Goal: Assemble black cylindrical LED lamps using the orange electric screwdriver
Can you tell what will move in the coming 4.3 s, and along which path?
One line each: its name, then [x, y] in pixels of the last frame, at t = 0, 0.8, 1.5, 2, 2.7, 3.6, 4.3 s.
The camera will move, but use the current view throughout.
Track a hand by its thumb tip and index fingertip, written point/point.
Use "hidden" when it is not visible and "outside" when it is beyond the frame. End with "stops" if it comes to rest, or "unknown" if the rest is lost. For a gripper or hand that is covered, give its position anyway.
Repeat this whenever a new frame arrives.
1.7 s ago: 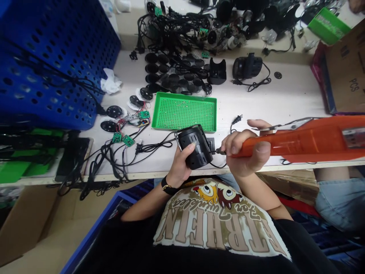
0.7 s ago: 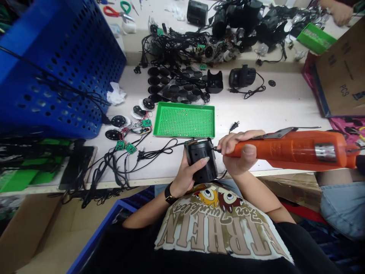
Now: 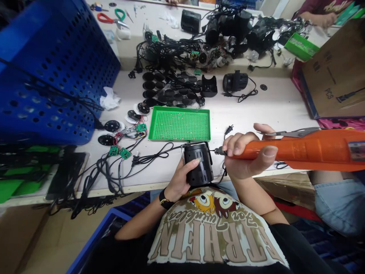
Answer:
orange electric screwdriver: [299, 149] [282, 155] [275, 161] [275, 166] [264, 173] [249, 167] [264, 151]
black cylindrical lamp housing: [198, 164] [208, 167] [207, 167] [205, 166] [197, 158] [194, 160] [198, 166]
left hand: [200, 159]/[199, 151] [216, 168]/[208, 154] [216, 167]/[210, 154] [212, 166]/[206, 153] [202, 156]/[197, 147] [196, 161]/[194, 147] [205, 168]/[196, 151]
right hand: [271, 147]/[257, 129] [255, 158]/[243, 142] [247, 161]/[238, 150] [243, 166]/[234, 155] [276, 184]/[251, 157] [260, 170]/[239, 151] [238, 160]/[227, 148]

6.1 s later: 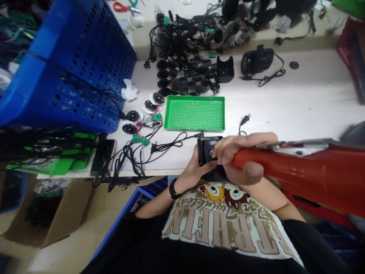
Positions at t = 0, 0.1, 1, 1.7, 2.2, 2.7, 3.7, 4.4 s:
orange electric screwdriver: hidden hidden [286, 159] [304, 155] [311, 156] [317, 143] [288, 194] [267, 159]
black cylindrical lamp housing: [212, 158] [213, 160] [214, 160] [214, 157] [215, 157] [214, 160] [217, 173] [205, 161]
left hand: [216, 162]/[209, 142] [218, 163]/[212, 143] [219, 162]/[211, 142] [216, 161]/[212, 142] [218, 162]/[213, 142] [217, 163]/[215, 140] [223, 177]/[217, 159] [206, 168]/[202, 142]

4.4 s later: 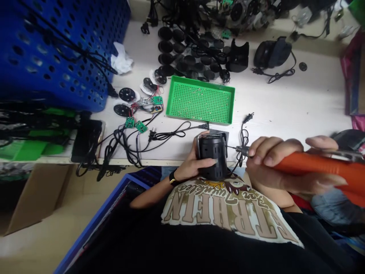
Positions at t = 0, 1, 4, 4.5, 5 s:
orange electric screwdriver: [314, 167] [294, 102] [328, 147] [308, 169] [325, 170]
black cylindrical lamp housing: [213, 155] [220, 166] hidden [196, 140] [195, 142]
left hand: [215, 162]/[209, 134] [220, 184]/[217, 151] unknown
right hand: [337, 185]/[314, 143] [251, 126]/[293, 92] [269, 140]/[270, 129] [247, 163]/[252, 156] [291, 157]/[291, 144]

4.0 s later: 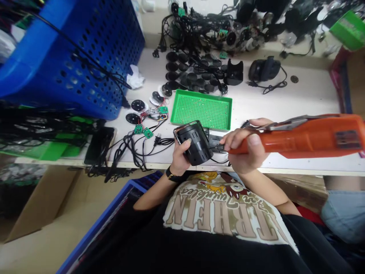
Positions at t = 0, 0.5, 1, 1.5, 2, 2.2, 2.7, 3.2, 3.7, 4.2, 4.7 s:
orange electric screwdriver: [297, 139] [278, 155] [290, 155] [313, 151] [322, 164] [310, 175] [327, 137] [263, 89] stops
black cylindrical lamp housing: hidden [196, 143] [196, 145] [201, 150] [195, 146] [198, 146] [203, 146] [218, 167] [218, 177] [216, 178] [213, 169]
right hand: [253, 136]/[254, 128] [234, 154]/[239, 150] [269, 148]/[266, 136] [259, 142]/[249, 136] [273, 158]/[275, 152] [251, 161]/[253, 155] [276, 124]/[281, 118] [227, 158]/[234, 134] [220, 185]/[219, 162] [215, 173]/[221, 164] [226, 185]/[225, 172]

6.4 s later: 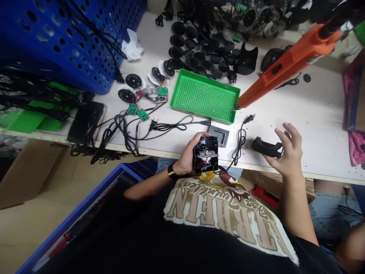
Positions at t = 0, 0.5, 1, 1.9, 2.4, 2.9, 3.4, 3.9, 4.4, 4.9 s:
black cylindrical lamp housing: [206, 154] [208, 152] [210, 157] [213, 156] [215, 160] [214, 163] [207, 139] [209, 140] [211, 144] [211, 145]
black half-shell lamp cover: [267, 148] [272, 127] stops
clear round faceted lens: hidden [271, 137] [210, 137] [214, 137] [216, 140] [211, 129] [207, 118] [208, 120] [211, 128] [211, 127]
lamp motor and circuit board assembly: [206, 155] [208, 154] [210, 159] [213, 158] [214, 163] [214, 165] [206, 140] [209, 143] [211, 151] [211, 148]
left hand: [201, 135]/[209, 136] [202, 132]/[211, 134] [200, 132]/[216, 137] [203, 132]/[219, 138] [205, 138]/[219, 139] [207, 142]/[219, 142] [185, 110]/[215, 114] [182, 113]/[224, 119] [182, 119]/[210, 116] [196, 121]/[217, 127]
right hand: [259, 151]/[272, 132] [278, 137]/[292, 134] [219, 140]/[212, 138] [217, 139]/[213, 137] [221, 118]/[208, 139] [208, 121]/[206, 145] [231, 138]/[230, 136] [230, 142]/[229, 139] [228, 152]/[227, 148] [225, 146]/[219, 149]

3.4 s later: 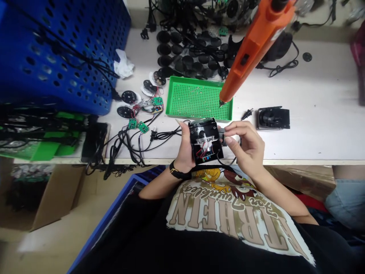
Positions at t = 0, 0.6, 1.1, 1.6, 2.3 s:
clear round faceted lens: [202, 121] [203, 123] [207, 130] stops
lamp motor and circuit board assembly: [205, 143] [207, 145] [210, 154] stops
left hand: [178, 117]/[210, 115] [176, 121]/[219, 119] [176, 127]/[205, 118] [190, 127]/[214, 128] [189, 130]/[211, 132]
right hand: [227, 138]/[226, 136] [228, 143]/[225, 139] [226, 153]/[223, 150] [224, 147]/[217, 151] [219, 149]/[220, 150]

